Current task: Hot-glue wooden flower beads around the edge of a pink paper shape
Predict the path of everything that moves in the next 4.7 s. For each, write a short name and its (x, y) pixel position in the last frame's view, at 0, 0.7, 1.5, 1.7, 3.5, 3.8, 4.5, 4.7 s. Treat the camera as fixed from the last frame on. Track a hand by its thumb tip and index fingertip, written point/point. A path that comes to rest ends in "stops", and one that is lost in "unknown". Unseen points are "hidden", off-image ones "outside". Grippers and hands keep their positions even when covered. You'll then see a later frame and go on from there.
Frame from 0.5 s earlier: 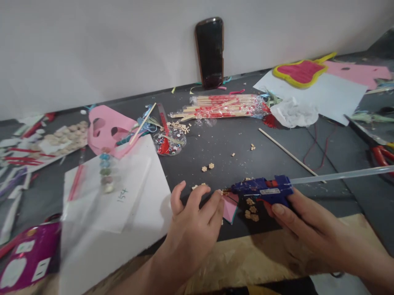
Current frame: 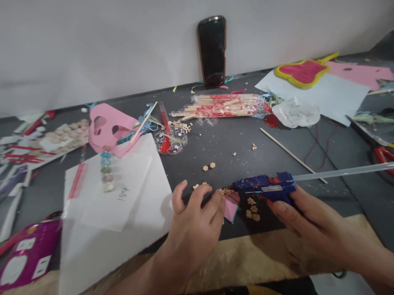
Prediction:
blue hot glue gun: (270, 188) (269, 186) (271, 191) (272, 193) (285, 188) (324, 156) (313, 156) (313, 156)
wooden flower bead: (238, 189) (238, 189) (238, 189) (238, 189) (238, 189) (238, 189) (227, 191) (225, 192)

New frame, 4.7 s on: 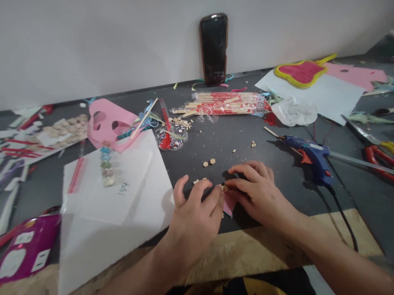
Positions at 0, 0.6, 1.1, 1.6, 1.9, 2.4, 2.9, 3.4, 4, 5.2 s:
left hand: (218, 202)/(226, 194) (218, 202)/(225, 195) (218, 202)/(225, 195) (219, 201)/(225, 194) (219, 202)/(225, 194) (219, 202)/(225, 195) (220, 201)/(226, 196) (219, 202)/(225, 195) (211, 193)/(219, 191) (227, 187)/(225, 183)
right hand: (234, 187)/(227, 186) (231, 188)/(228, 187) (230, 187)/(227, 187) (231, 188)/(227, 185) (232, 188)/(226, 185) (229, 186)/(228, 186) (230, 186)/(226, 185) (230, 186)/(226, 185) (248, 179)/(239, 175) (232, 184)/(231, 183)

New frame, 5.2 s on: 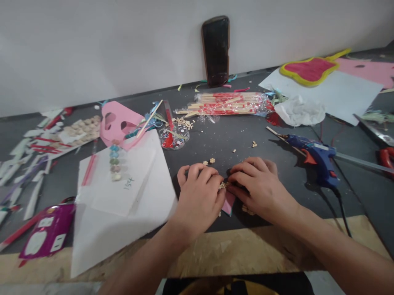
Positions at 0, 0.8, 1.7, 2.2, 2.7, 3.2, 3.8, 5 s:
small pink paper shape: (228, 202) (228, 202) (227, 199) (225, 197) (224, 195) (217, 192) (217, 192) (228, 197)
left hand: (224, 187)/(224, 182) (225, 186)/(224, 180) (217, 216)/(224, 209) (224, 225)/(225, 209) (225, 220)/(225, 203) (219, 211)/(224, 201) (218, 209)/(224, 201) (225, 205)/(227, 190)
right hand: (230, 184)/(230, 183) (230, 184)/(229, 183) (258, 168)/(256, 173) (259, 201)/(249, 195) (241, 192)/(230, 189) (224, 181)/(220, 179) (225, 183)/(221, 175) (239, 188)/(231, 184)

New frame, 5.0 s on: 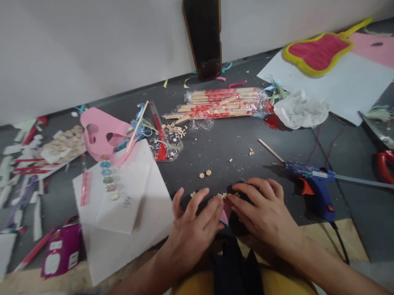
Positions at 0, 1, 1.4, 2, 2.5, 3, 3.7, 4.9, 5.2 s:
blue hot glue gun: (312, 175) (312, 175) (312, 175) (312, 175) (312, 175) (295, 185) (266, 203) (272, 205) (313, 178)
left hand: (222, 219)/(224, 204) (221, 198)/(219, 194) stops
right hand: (234, 203)/(227, 198) (320, 200)/(330, 200) (269, 216)/(262, 207) (279, 206)/(281, 202) (308, 198)/(324, 196) unknown

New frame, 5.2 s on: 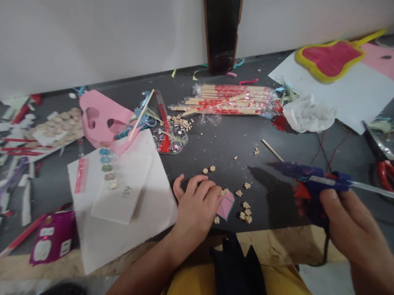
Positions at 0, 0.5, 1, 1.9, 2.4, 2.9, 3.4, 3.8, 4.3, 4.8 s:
blue hot glue gun: (318, 181) (309, 169) stops
right hand: (318, 188)/(309, 190) (245, 196)/(239, 187) (229, 191)/(226, 189) (229, 189)/(224, 188) (230, 190)/(226, 187) (229, 189)/(226, 189) (250, 194)/(244, 188) (242, 193)/(239, 191) (234, 194)/(233, 192) (263, 196)/(263, 190)

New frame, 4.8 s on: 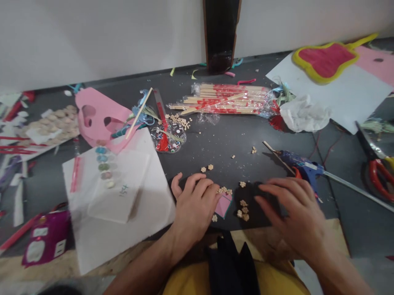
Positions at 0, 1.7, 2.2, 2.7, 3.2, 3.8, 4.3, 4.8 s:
blue hot glue gun: (305, 167) hidden (309, 208) (276, 206) (274, 205) (271, 204) stops

